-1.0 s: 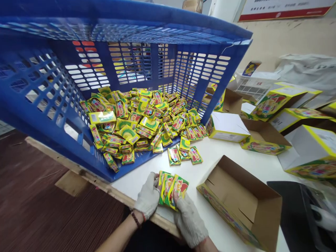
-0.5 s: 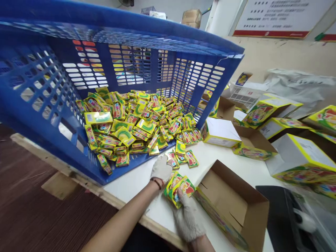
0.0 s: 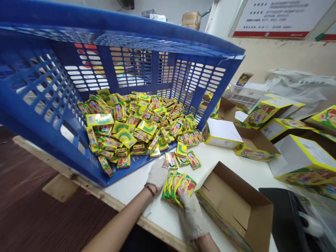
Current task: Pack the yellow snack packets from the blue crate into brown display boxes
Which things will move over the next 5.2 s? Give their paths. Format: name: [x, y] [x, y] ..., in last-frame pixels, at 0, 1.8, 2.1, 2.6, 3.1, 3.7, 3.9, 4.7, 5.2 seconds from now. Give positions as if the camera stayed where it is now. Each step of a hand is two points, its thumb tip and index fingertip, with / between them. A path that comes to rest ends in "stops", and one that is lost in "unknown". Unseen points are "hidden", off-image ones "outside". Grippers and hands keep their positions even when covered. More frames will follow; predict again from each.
stack of yellow snack packets: [178, 188] [175, 201] [185, 207] [244, 216] [252, 212] [218, 208] [214, 209] stops
left hand: [169, 162]/[169, 166] [164, 182]/[166, 180] [162, 173]/[169, 172] [201, 192]/[201, 186] [187, 219]/[187, 198] [208, 243]/[206, 250] [212, 243]/[206, 250] [186, 178]/[186, 170] [182, 149]/[180, 148]
right hand: [180, 186]/[179, 174] [170, 223]/[176, 182] [176, 227]/[173, 192] [218, 207]/[209, 210] [223, 205]/[224, 209] [212, 190]/[205, 184] [208, 191]/[201, 191] [202, 233]/[199, 206] [217, 204]/[215, 179]

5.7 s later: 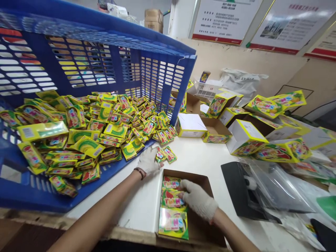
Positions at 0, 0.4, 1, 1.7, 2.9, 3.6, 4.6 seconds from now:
small bunch of yellow snack packets: hidden hidden hidden hidden [206, 219] [189, 225] [197, 224]
left hand: [162, 162]/[158, 151] [169, 168]/[160, 143] [179, 206]/[178, 197] [162, 179]/[166, 175] [185, 223]/[181, 214] [144, 152]/[148, 147] [134, 158]/[141, 148]
right hand: [182, 193]/[180, 193] [181, 174]/[181, 169] [179, 182]/[174, 180] [167, 196]/[163, 180] [206, 211]/[203, 209] [194, 231]/[184, 214] [187, 205]/[183, 195]

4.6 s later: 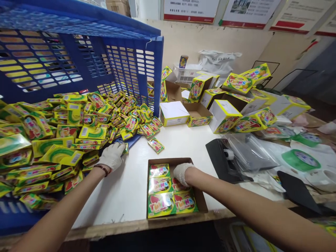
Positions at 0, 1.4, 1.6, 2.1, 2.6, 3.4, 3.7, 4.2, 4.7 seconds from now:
yellow snack packet: [156, 146] [156, 146] [156, 146] [159, 147] [146, 141] hidden hidden hidden hidden
yellow snack packet: hidden [97, 171] [97, 171] [97, 171] [97, 171] [97, 171] [100, 174] [170, 181] [178, 174]
left hand: [120, 157]/[126, 147] [178, 202]/[167, 193] [179, 202]/[167, 192] [156, 150]/[159, 150] [147, 146]/[143, 140] [154, 212]/[156, 209] [92, 178]/[105, 168] [165, 181]/[165, 158] [107, 158]/[101, 154]
right hand: [176, 189]/[173, 181] [180, 170]/[180, 169] [180, 168]/[177, 168] [178, 177]/[174, 177] [172, 163]/[168, 163] [187, 202]/[182, 200] [185, 206]/[179, 202] [176, 176]/[172, 175] [187, 184]/[184, 180]

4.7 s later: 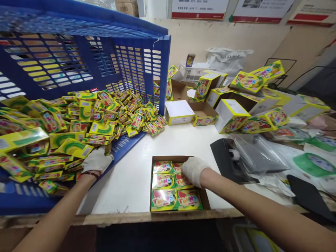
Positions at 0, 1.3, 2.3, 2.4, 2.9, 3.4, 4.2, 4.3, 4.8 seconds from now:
yellow snack packet: hidden hidden [167, 159] [175, 159] [184, 181] hidden hidden hidden hidden
yellow snack packet: hidden hidden [152, 171] [143, 165] [163, 176] [165, 172] [181, 178] hidden hidden
yellow snack packet: hidden hidden [136, 164] [136, 164] [136, 164] [136, 164] [140, 164] [140, 163] [162, 160]
left hand: [113, 153]/[107, 149] [171, 181]/[168, 174] [153, 167]/[156, 160] [145, 163]/[147, 157] [164, 173]/[164, 165] [163, 169]/[164, 159] [139, 170]/[136, 159] [140, 168]/[135, 155] [155, 163]/[154, 156]
right hand: [189, 180]/[186, 176] [186, 169]/[182, 169] [177, 161]/[173, 163] [188, 165]/[183, 164] [203, 195]/[197, 192] [174, 165]/[170, 168] [187, 183]/[179, 177] [187, 180]/[179, 174] [188, 182]/[183, 178]

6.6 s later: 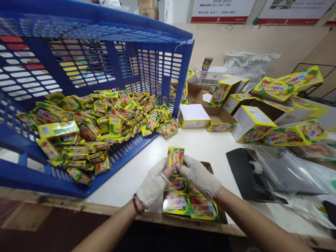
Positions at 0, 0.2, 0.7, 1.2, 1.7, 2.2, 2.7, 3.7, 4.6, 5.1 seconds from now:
brown cardboard display box: [192, 193] [192, 193] [192, 193] [192, 193] [192, 193] [190, 187] [185, 186] [189, 188] stops
yellow snack packet: [176, 160] [177, 168] [176, 180] hidden hidden hidden hidden hidden hidden hidden
yellow snack packet: hidden hidden [131, 141] [164, 158] [177, 167] hidden hidden hidden hidden hidden
left hand: [172, 165]/[177, 160] [154, 158]/[156, 156] [135, 141]/[131, 141] [160, 155]/[154, 151] [182, 195]/[176, 192] [179, 172]/[184, 166] [182, 174]/[186, 171] [181, 172]/[184, 170] [181, 173]/[179, 174] [176, 185]/[172, 179]
right hand: [178, 164]/[175, 161] [180, 170]/[176, 166] [182, 177]/[180, 178] [176, 176]/[174, 176] [184, 164]/[179, 161] [188, 164]/[181, 159] [189, 170]/[185, 164] [187, 188]/[186, 186] [188, 193]/[187, 191] [182, 181]/[177, 174]

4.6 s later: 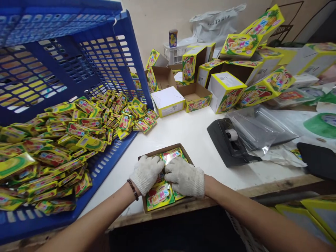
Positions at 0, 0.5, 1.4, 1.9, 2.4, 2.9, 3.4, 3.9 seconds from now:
yellow snack packet: hidden hidden hidden [135, 176] [153, 190] hidden hidden hidden
yellow snack packet: hidden hidden hidden [108, 177] [124, 170] [135, 180] [145, 182] hidden
left hand: [160, 167]/[159, 168] [156, 181]/[152, 177] [95, 147]/[94, 142] [131, 191]/[131, 185] [128, 177]/[120, 165] [138, 189]/[130, 170] [64, 170]/[66, 166] [125, 169]/[133, 165]
right hand: [169, 184]/[169, 182] [160, 175]/[156, 169] [144, 192]/[141, 170] [132, 168]/[133, 166] [153, 196]/[149, 189] [141, 168]/[141, 161] [149, 179]/[150, 179] unknown

